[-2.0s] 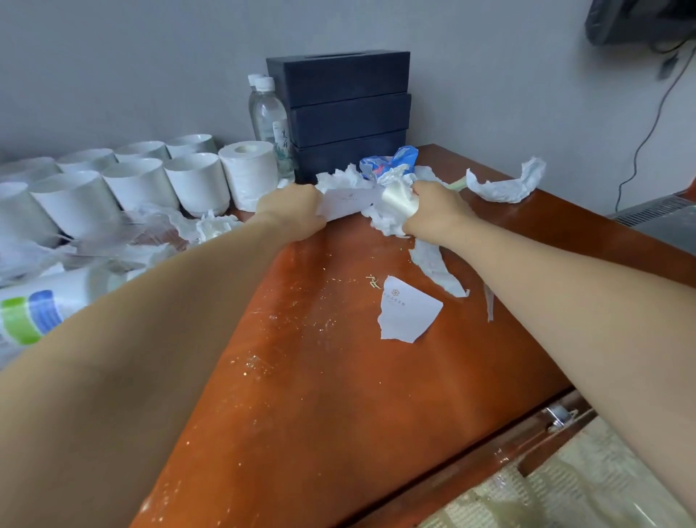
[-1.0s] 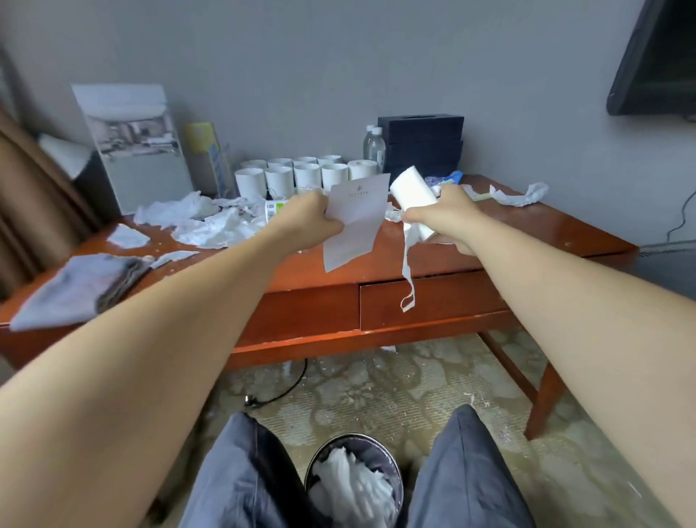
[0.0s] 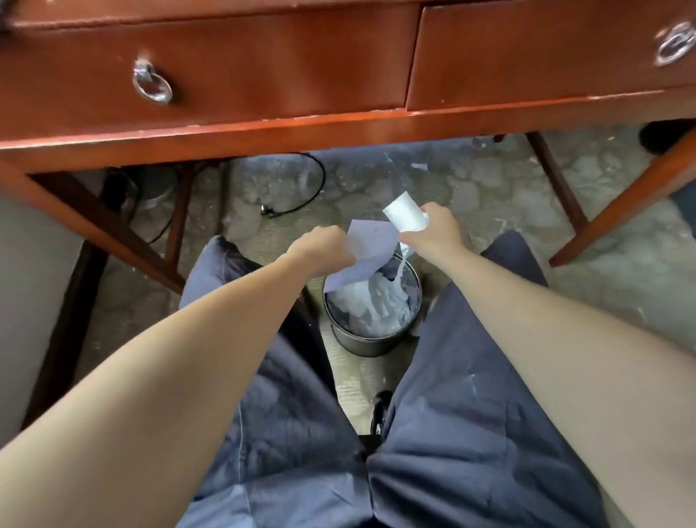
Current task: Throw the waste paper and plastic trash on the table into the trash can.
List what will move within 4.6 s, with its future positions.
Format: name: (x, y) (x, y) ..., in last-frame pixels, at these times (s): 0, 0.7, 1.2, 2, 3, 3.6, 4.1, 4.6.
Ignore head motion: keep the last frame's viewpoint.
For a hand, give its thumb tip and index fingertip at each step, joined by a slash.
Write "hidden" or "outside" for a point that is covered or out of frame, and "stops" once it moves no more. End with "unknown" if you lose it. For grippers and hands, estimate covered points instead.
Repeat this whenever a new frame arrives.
torn white paper sheet: (364, 250) (367, 270) (372, 293) (372, 299) stops
small used toilet paper roll: (406, 214) (390, 278) stops
left hand: (343, 256)/(335, 259) (357, 271)/(350, 256) (352, 294)/(354, 272) (364, 216)/(369, 196) outside outside outside outside
right hand: (399, 235)/(413, 220) (388, 285)/(397, 280) (389, 296)/(389, 298) (426, 245)/(422, 246) outside outside outside outside

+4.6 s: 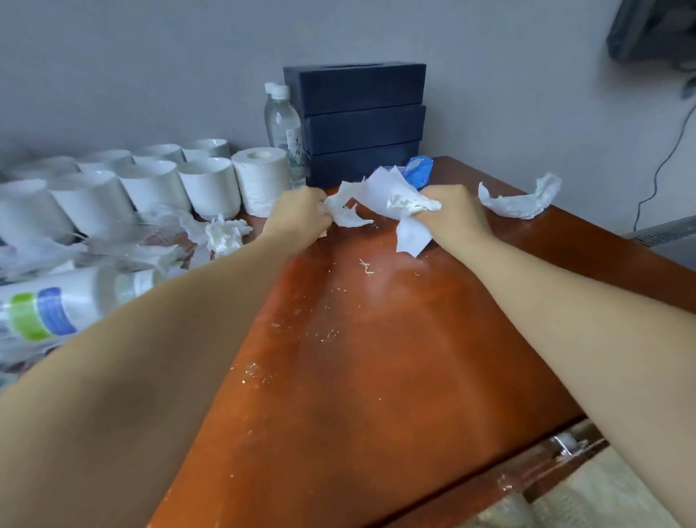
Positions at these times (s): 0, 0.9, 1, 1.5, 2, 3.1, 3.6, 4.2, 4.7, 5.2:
paper scrap with logo: (412, 235) (410, 508) outside outside outside hidden hidden hidden hidden hidden
white paper sheet bunched with tissue: (391, 194) (391, 386) (365, 471) (274, 525) outside outside outside outside stops
bunch of torn tissue scraps: (343, 207) outside outside outside outside outside outside outside stops
left hand: (319, 214)/(319, 221) outside outside outside outside outside outside outside outside outside/(356, 446)
right hand: (421, 211)/(431, 223) (428, 461)/(438, 350) outside/(412, 432) outside/(316, 483) outside outside outside outside outside (501, 503)/(479, 429)

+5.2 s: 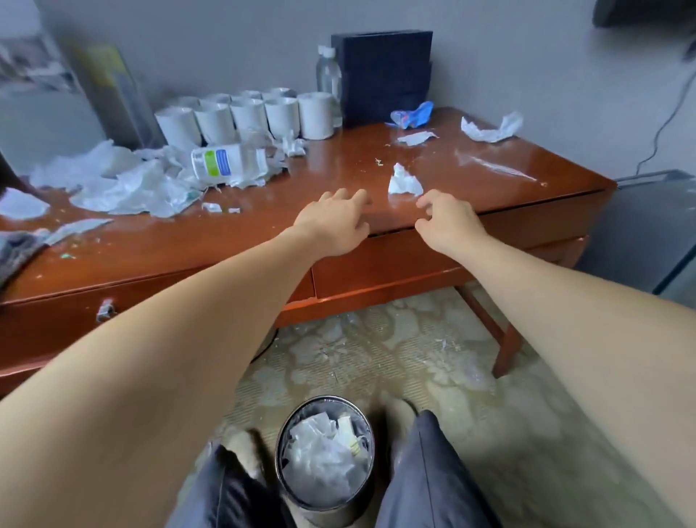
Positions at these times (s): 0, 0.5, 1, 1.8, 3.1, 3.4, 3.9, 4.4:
crumpled tissue wad: (405, 181) (420, 164) (465, 142) (446, 131) (404, 139) (369, 210) (310, 362) (335, 404)
blue plastic wrapper: (412, 115) (412, 115) (412, 115) (413, 115) (341, 125) (299, 199) (299, 360) (321, 422)
long curled tissue: (492, 130) (492, 130) (492, 130) (477, 116) (420, 169) (388, 248) (327, 388) (348, 435)
clear plastic sleeve: (502, 169) (502, 169) hidden hidden (454, 172) (426, 249) (354, 394) hidden
small flat tissue scrap: (416, 138) (416, 138) (426, 134) (400, 123) (329, 136) (284, 227) (283, 397) (303, 419)
left hand: (364, 221)/(366, 198) (382, 164)/(380, 150) (416, 145)/(416, 132) (404, 127)/(398, 116) (318, 143)/(318, 136) (276, 227)/(271, 230) (271, 392)/(267, 400) (301, 438)/(295, 433)
right hand: (422, 218)/(419, 201) (421, 164)/(422, 155) (469, 148)/(468, 137) (454, 134)/(446, 129) (416, 158)/(405, 145) (371, 227)/(370, 213) (323, 371)/(313, 356) (344, 412)/(338, 396)

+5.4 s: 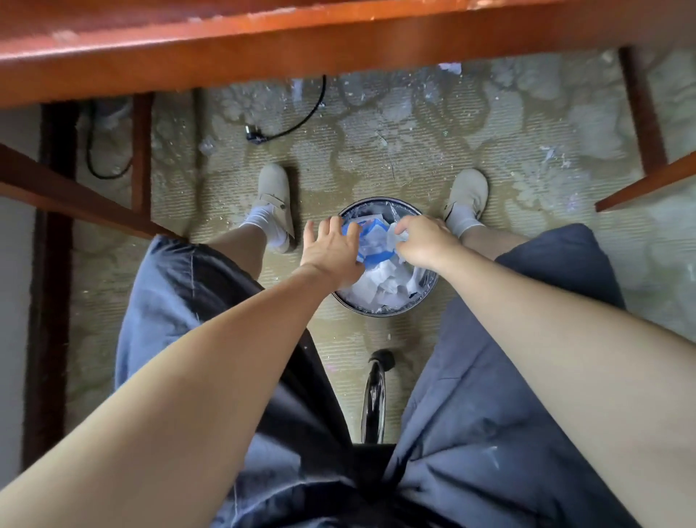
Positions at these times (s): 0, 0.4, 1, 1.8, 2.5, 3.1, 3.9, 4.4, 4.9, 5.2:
left hand: (359, 259)/(353, 225) (312, 240)/(304, 187) unknown
right hand: (406, 242)/(395, 228) (399, 223)/(382, 217) outside outside outside unknown

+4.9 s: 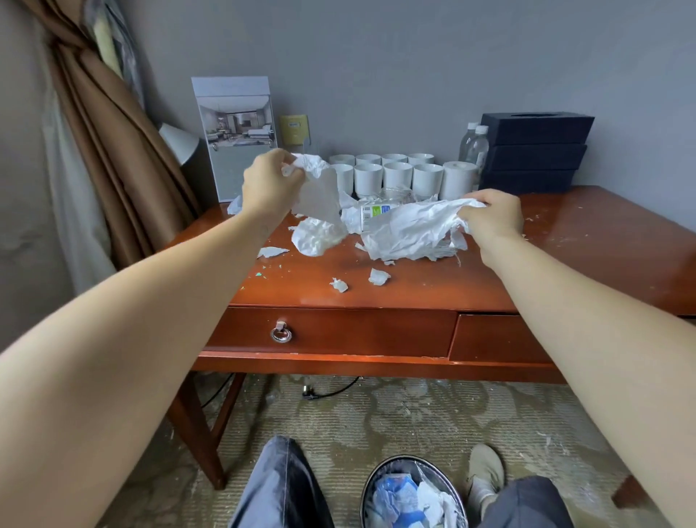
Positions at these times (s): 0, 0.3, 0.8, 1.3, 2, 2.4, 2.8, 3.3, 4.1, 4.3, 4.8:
large white tissue sheet: (316, 207) (292, 213) (294, 254) (293, 262) (320, 247) (356, 274) (393, 404) (398, 499) outside (393, 519) (394, 508)
large crumpled white tissue: (419, 229) (379, 233) (336, 231) (330, 237) (390, 222) (447, 251) (467, 388) (440, 484) outside (426, 525) (428, 520)
left hand: (295, 167)/(293, 159) (267, 179)/(266, 174) (273, 240)/(279, 224) (306, 242)/(295, 239) (332, 245)/(316, 228) (383, 280)/(359, 263) (424, 430)/(409, 403) (405, 500)/(397, 474) outside/(398, 507) outside/(402, 491) (394, 493)/(396, 449)
right hand: (467, 215)/(457, 198) (416, 220)/(409, 207) (354, 225)/(333, 212) (335, 232)/(332, 228) (394, 233)/(392, 221) (449, 277)/(447, 262) (474, 424)/(472, 414) (450, 501)/(450, 488) outside outside (433, 500)/(429, 494)

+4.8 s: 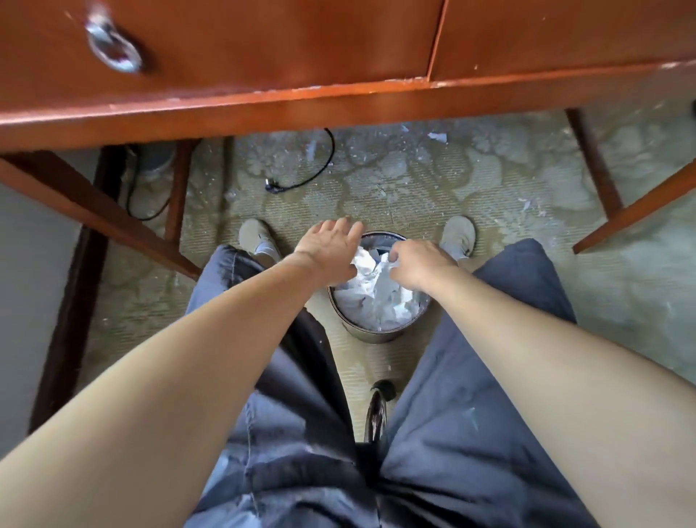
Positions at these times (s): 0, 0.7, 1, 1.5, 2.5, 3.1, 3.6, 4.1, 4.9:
left hand: (355, 265)/(358, 223) (277, 12)/outside outside outside outside outside outside outside outside
right hand: (397, 267)/(395, 261) (391, 51)/(373, 23) outside outside outside outside outside outside outside

